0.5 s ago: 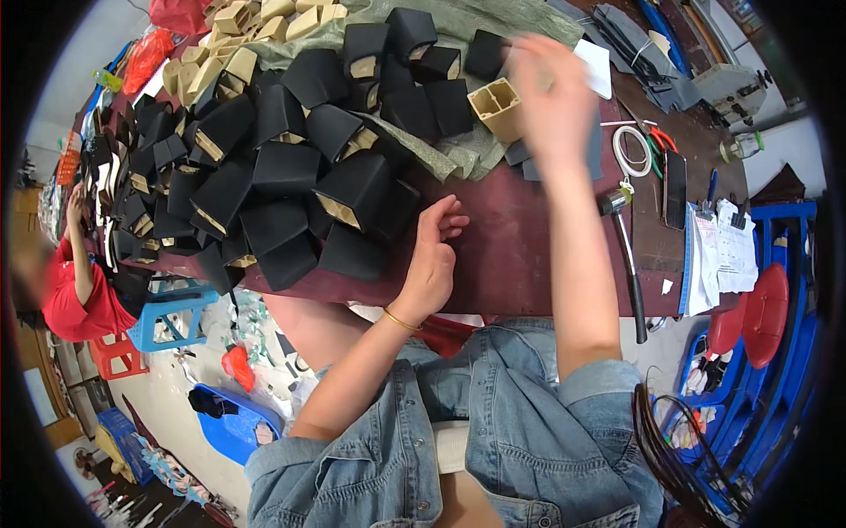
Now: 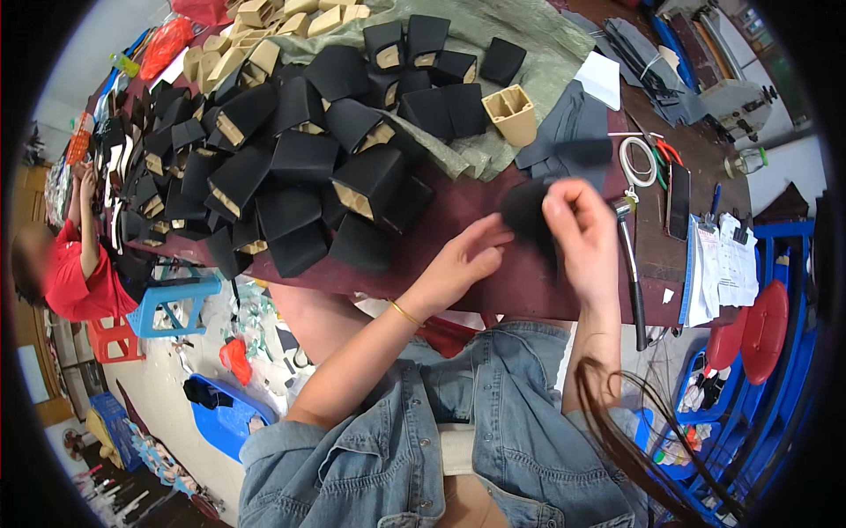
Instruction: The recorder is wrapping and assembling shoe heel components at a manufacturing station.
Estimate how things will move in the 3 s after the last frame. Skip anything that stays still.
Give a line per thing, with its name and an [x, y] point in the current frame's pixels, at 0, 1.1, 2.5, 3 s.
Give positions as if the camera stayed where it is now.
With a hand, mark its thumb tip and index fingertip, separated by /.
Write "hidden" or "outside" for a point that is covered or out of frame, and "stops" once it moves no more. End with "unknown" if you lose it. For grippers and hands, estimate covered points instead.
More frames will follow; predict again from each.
black and grey fabric piece: [531, 211] [374, 248] [471, 157] [484, 207]
left hand: [498, 252]/[505, 221] [324, 221]/[350, 199] [222, 99]/[312, 71] [239, 74]/[226, 65]
right hand: [551, 200]/[546, 200] [496, 253]/[510, 216] [533, 121]/[490, 82] [506, 167]/[493, 175]

